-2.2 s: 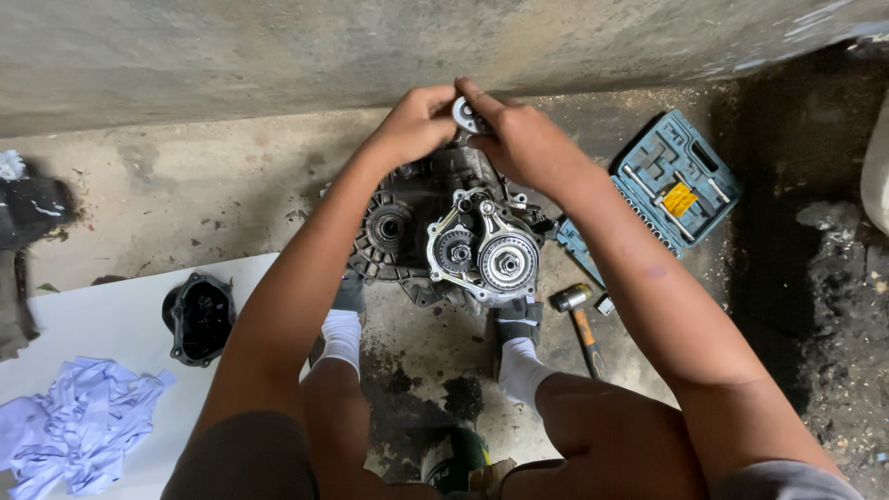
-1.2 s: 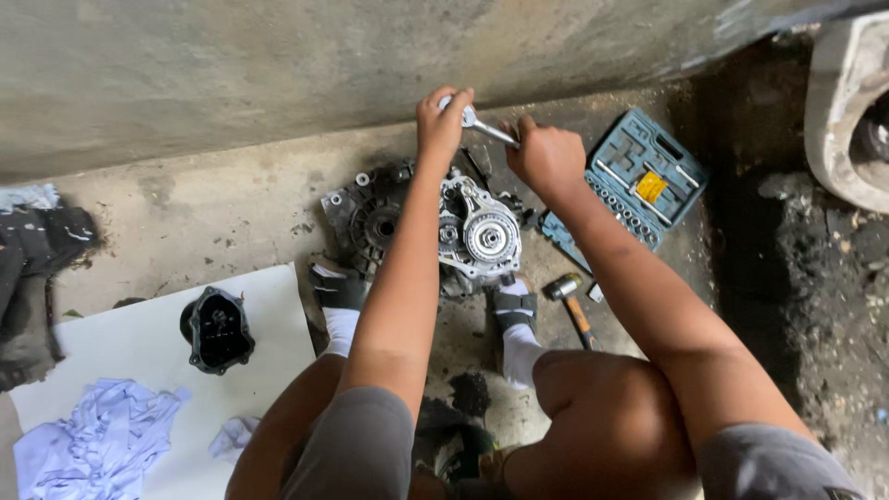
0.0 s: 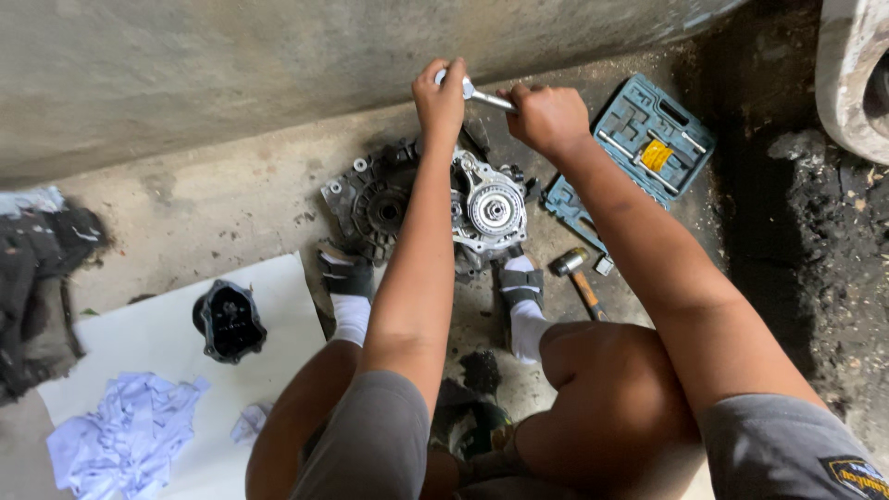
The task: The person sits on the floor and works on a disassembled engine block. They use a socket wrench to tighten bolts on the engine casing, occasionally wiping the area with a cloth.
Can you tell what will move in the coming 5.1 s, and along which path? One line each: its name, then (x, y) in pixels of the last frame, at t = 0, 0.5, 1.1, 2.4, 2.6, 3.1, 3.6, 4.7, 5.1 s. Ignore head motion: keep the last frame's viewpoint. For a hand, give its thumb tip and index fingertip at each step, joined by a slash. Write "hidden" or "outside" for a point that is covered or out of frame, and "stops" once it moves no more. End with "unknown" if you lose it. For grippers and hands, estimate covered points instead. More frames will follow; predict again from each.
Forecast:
chrome ratchet socket wrench: (497, 101) (497, 100) (491, 94) (493, 92) (495, 91) (494, 88) (498, 86) (503, 78) (497, 65)
left hand: (462, 52)/(464, 69) (457, 52)/(460, 69) (458, 40)/(458, 61) (465, 24)/(457, 55) (462, 25)/(458, 59) (454, 28)/(459, 60) (454, 34)/(456, 61) (449, 21)/(465, 54) (445, 17)/(464, 74)
right hand: (507, 105)/(513, 96) (507, 103)/(517, 99) (501, 94)/(507, 92) (496, 96)/(507, 96) (499, 91)/(508, 94) (493, 83)/(514, 88) (503, 95)/(515, 90) (498, 95)/(519, 88) (518, 81)/(511, 75)

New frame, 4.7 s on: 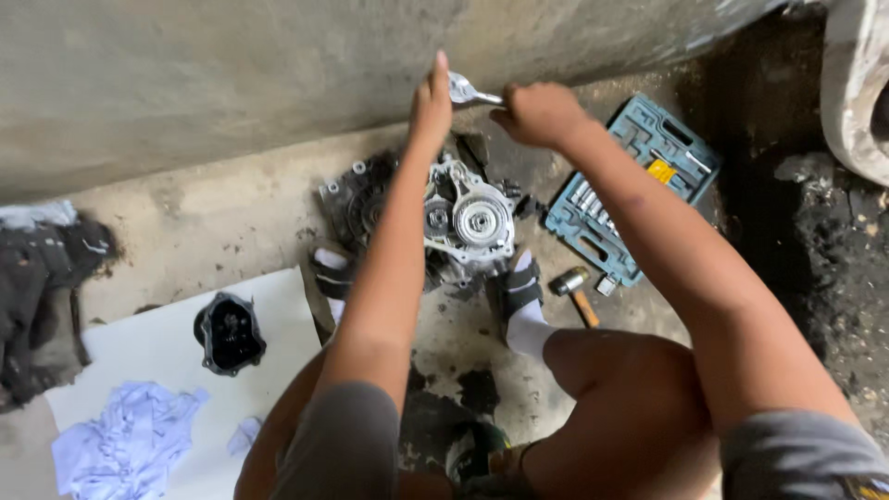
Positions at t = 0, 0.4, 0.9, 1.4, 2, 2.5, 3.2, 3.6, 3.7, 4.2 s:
chrome ratchet socket wrench: (497, 100) (491, 87) (478, 129) (488, 127) (487, 133) (495, 117) (480, 120) (496, 73) (496, 68) (461, 110)
left hand: (442, 46)/(460, 77) (437, 43)/(458, 96) (445, 51)/(450, 49) (440, 52)/(449, 48) (440, 49)/(450, 41) (438, 63)/(443, 59) (437, 60)/(445, 55) (450, 56)/(460, 57) (446, 48)/(454, 37) (408, 74)/(426, 95)
right hand: (492, 116)/(514, 109) (512, 103)/(506, 96) (486, 154)/(488, 141) (499, 151)/(504, 148) (492, 146)/(496, 134) (494, 136)/(493, 117) (488, 141)/(484, 135) (506, 82)/(494, 75) (508, 80)/(497, 73) (465, 120)/(460, 110)

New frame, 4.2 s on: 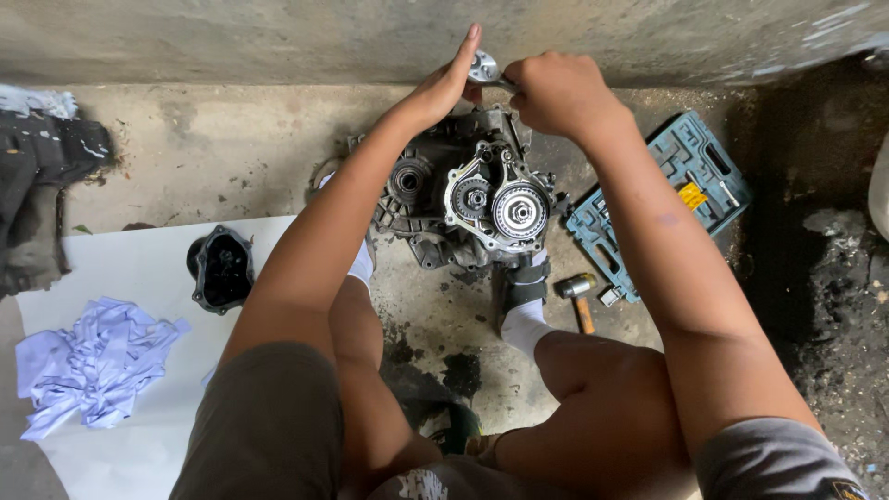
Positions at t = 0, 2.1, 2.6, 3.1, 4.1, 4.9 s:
chrome ratchet socket wrench: (517, 89) (494, 86) (495, 84) (506, 100) stops
left hand: (471, 36)/(478, 63) (453, 26)/(451, 47) (456, 15)/(456, 36) (484, 36)/(481, 74) (475, 30)/(474, 58) (472, 30)/(470, 64)
right hand: (521, 101)/(518, 89) (492, 98)/(494, 91) (492, 92)/(504, 89) (511, 114)/(524, 107) (504, 105)/(530, 100) (507, 107)/(531, 101)

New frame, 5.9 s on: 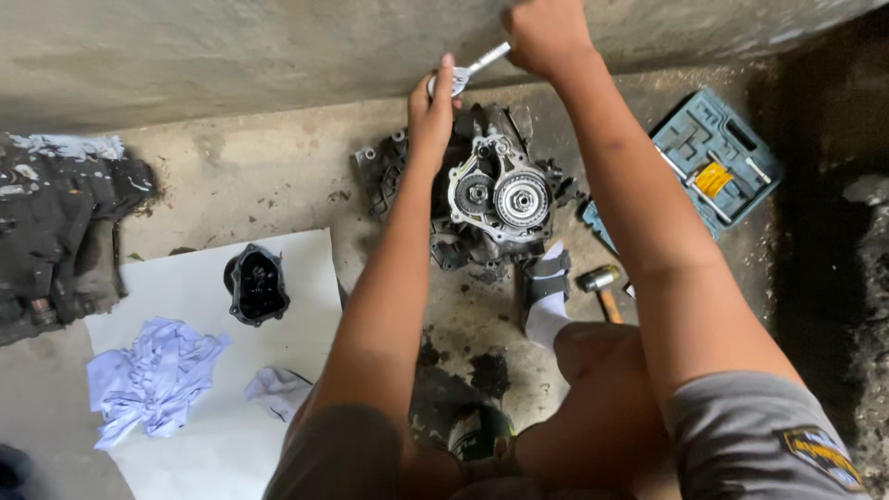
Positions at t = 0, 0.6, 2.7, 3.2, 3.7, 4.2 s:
chrome ratchet socket wrench: (493, 56) (515, 67) (488, 66) (492, 69) (496, 77) (490, 87)
left hand: (445, 56)/(461, 85) (451, 26)/(468, 81) (435, 41)/(467, 81) (444, 42)/(466, 83) (457, 41)/(469, 85) (448, 40)/(465, 81)
right hand: (504, 53)/(513, 39) (558, 72)/(539, 68) (504, 83)/(492, 73) (494, 86)/(487, 75) (505, 92)/(497, 82) (496, 103)/(491, 93)

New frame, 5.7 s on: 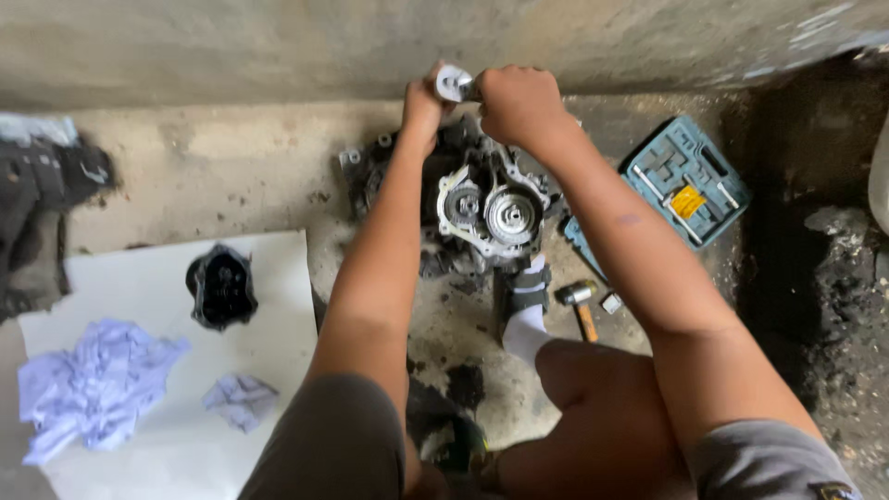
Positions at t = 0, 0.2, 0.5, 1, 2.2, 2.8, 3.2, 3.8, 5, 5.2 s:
chrome ratchet socket wrench: (483, 90) (482, 99) (490, 90) (499, 80) (472, 122) (472, 120) (487, 101) (475, 128) (473, 126) (491, 78)
left hand: (447, 46)/(465, 76) (443, 39)/(463, 68) (455, 45)/(464, 87) (455, 47)/(470, 79) (446, 56)/(458, 87) (448, 70)/(460, 93) (452, 72)/(462, 93) (451, 61)/(462, 87) (455, 55)/(452, 93) (463, 68)/(464, 94)
right hand: (491, 112)/(489, 100) (487, 119)/(485, 107) (499, 106)/(491, 92) (505, 90)/(491, 69) (475, 124)/(477, 102) (477, 127)/(479, 113) (485, 119)/(488, 104) (480, 132)/(480, 119) (478, 137)/(485, 123) (485, 94)/(488, 84)

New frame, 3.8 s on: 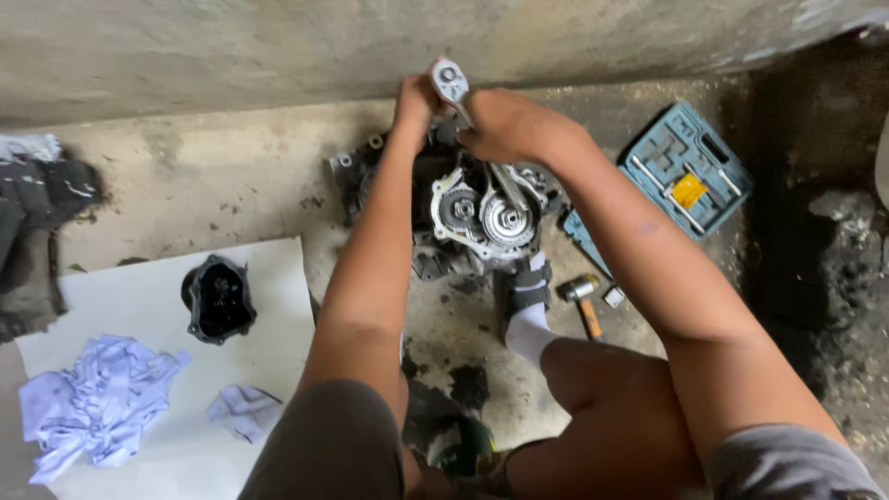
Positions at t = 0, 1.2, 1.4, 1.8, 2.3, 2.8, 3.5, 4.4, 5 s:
chrome ratchet socket wrench: (469, 125) (467, 123) (483, 72) (466, 111) (477, 121) (489, 78) (443, 90) (400, 152) (386, 109)
left hand: (442, 57)/(454, 83) (445, 50)/(444, 90) (454, 64)/(457, 90) (436, 60)/(451, 78) (451, 52)/(454, 86) (447, 71)/(440, 99) (403, 73)/(401, 106) (420, 78)/(389, 78) (401, 106)/(384, 85)
right hand: (475, 130)/(474, 116) (473, 135)/(479, 120) (478, 90)/(481, 80) (475, 125)/(475, 107) (483, 129)/(484, 113) (488, 86)/(477, 67) (441, 106)/(432, 87) (377, 129)/(389, 128) (312, 223)/(303, 204)

